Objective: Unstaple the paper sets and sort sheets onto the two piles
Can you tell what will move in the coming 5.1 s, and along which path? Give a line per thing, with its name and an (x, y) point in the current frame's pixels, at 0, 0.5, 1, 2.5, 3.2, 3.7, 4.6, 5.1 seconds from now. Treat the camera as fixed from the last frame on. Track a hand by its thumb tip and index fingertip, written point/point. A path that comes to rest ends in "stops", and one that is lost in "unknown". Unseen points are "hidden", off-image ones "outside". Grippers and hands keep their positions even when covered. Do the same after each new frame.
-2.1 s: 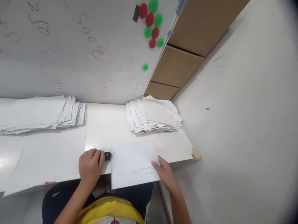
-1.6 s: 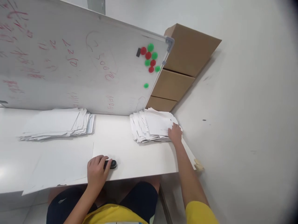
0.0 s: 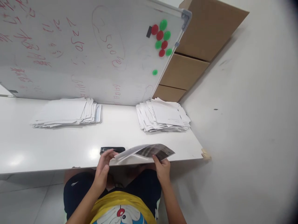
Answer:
paper set with dark photo page: (142, 153) (137, 157) (138, 164) (140, 163) (140, 162) (170, 113) (168, 111) (168, 111)
white paper set with small corner stamp: hidden hidden hidden hidden hidden (63, 110) (120, 143) (133, 152)
left hand: (107, 163)/(112, 151) (115, 162)/(115, 158) (118, 163)/(116, 150) (115, 152)/(119, 142) (120, 155)/(126, 147) (72, 128)/(69, 117) (90, 125)/(96, 126) (83, 127)/(88, 126)
right hand: (152, 154)/(151, 154) (148, 160)/(147, 158) (154, 169)/(155, 159) (155, 165)/(156, 156) (153, 157)/(154, 148) (176, 120)/(181, 116) (129, 140)/(126, 137) (140, 148)/(139, 141)

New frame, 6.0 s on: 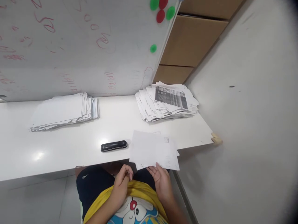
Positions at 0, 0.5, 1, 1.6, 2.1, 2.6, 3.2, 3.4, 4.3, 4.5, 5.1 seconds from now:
black stapler: (114, 146) (114, 146) (114, 146) (114, 146) (114, 146) (117, 146) (116, 143) (116, 143) (105, 150) stops
white paper set with small corner stamp: (154, 151) (151, 151) (161, 148) (148, 129) (154, 126) (151, 147) (146, 149) (146, 149) (166, 105) (169, 97) (167, 98)
white paper set with printed form text: hidden hidden hidden hidden hidden hidden hidden hidden (53, 110) (55, 113) (112, 147)
left hand: (130, 173)/(132, 175) (140, 161)/(140, 159) (135, 154)/(130, 140) (137, 121)/(138, 121) (140, 128)/(140, 125) (123, 151)/(122, 143) (121, 146)/(120, 139) (119, 148)/(125, 139) (73, 123)/(66, 114) (68, 127)/(69, 121) (89, 137)/(98, 138)
right hand: (155, 163)/(154, 162) (163, 161)/(159, 154) (178, 139)/(173, 140) (171, 127)/(168, 121) (169, 132)/(167, 129) (163, 147)/(161, 145) (161, 149)/(158, 146) (160, 148)/(157, 145) unknown

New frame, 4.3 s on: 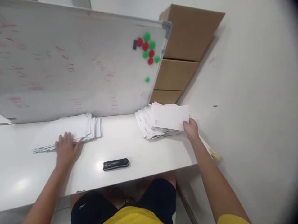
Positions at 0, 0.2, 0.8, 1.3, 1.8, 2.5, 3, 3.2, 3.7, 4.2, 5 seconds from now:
white paper set with small corner stamp: (164, 122) (167, 115) stops
white paper set with printed form text: (63, 129) (64, 133) (121, 164) (139, 169) (126, 166) (144, 159) (157, 157) (154, 159) (158, 162) (151, 171) (149, 172)
left hand: (79, 142)/(73, 133) (74, 145)/(75, 140) (97, 154)/(104, 156) (73, 147)/(78, 147) (97, 146)/(98, 153) (118, 150)/(111, 141) (140, 158)/(139, 157) (140, 160)/(139, 156) (141, 157)/(140, 154) (124, 167)/(125, 160) (124, 164)/(124, 158)

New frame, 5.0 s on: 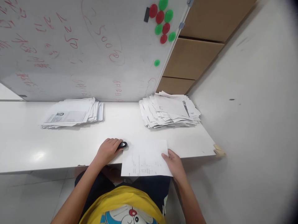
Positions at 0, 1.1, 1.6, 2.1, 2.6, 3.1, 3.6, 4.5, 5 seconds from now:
white paper set with printed form text: (146, 158) hidden (170, 110) stops
paper set with portrait photo: (68, 112) (68, 112) (75, 122) (113, 134) (122, 128) (124, 131) (149, 149) (136, 160) (136, 157)
left hand: (123, 148)/(123, 143) (106, 121)/(107, 120) (78, 138)/(84, 130) (111, 149)/(112, 141) (100, 128)/(105, 126) (111, 132)/(115, 132) (121, 149)/(124, 142) (122, 150)/(125, 142) (117, 151)/(125, 142)

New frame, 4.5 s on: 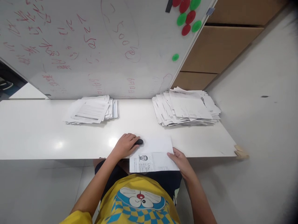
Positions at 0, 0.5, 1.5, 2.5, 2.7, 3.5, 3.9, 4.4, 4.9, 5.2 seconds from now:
paper set with portrait photo: (153, 155) (153, 152) (190, 106) (187, 103) stops
white paper set with dark-striped page: (91, 110) (91, 110) (91, 110) (89, 110) (90, 112) (137, 132) (156, 145) (162, 141) (158, 145) (182, 143)
left hand: (138, 145)/(140, 138) (133, 145)/(140, 138) (134, 145)/(138, 138) (103, 126)/(99, 117) (95, 124)/(100, 120) (144, 155)/(147, 149) (102, 121)/(98, 111) (92, 109)/(94, 107) (173, 168)/(171, 146) (156, 145)/(146, 127)
right hand: (167, 152)/(164, 149) (166, 150)/(162, 146) (201, 106)/(201, 105) (194, 127)/(199, 123) (193, 133)/(197, 129) (146, 140)/(145, 132) (166, 149)/(166, 143) (172, 147)/(172, 141) unknown

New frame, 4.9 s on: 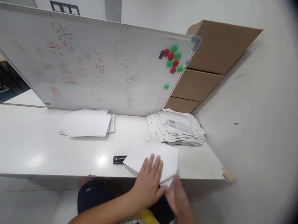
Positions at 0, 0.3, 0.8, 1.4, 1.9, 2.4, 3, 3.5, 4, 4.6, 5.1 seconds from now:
black stapler: (121, 160) (121, 160) (121, 160) (121, 160) (126, 159) (126, 157) (127, 159) (126, 158) (127, 157) (126, 161) (126, 161)
white paper set with dark-striped page: (153, 162) (176, 161) (169, 155) (171, 165) (171, 175) (159, 171) (155, 172) (154, 167) (187, 140) (179, 123) (179, 123)
blank white sheet: (88, 123) (88, 123) (88, 123) (88, 123) (88, 123) (88, 123) (88, 123) (88, 123) (88, 123) (88, 123) (103, 131)
left hand: (167, 188)/(165, 163) (151, 160)/(143, 142) (145, 146)/(142, 147) (149, 156)/(150, 155) (130, 162)/(129, 150) (130, 162)/(130, 156) (132, 161)/(134, 153) (141, 156)/(143, 149) (119, 154)/(122, 145) (107, 145)/(108, 137) (105, 138)/(107, 141)

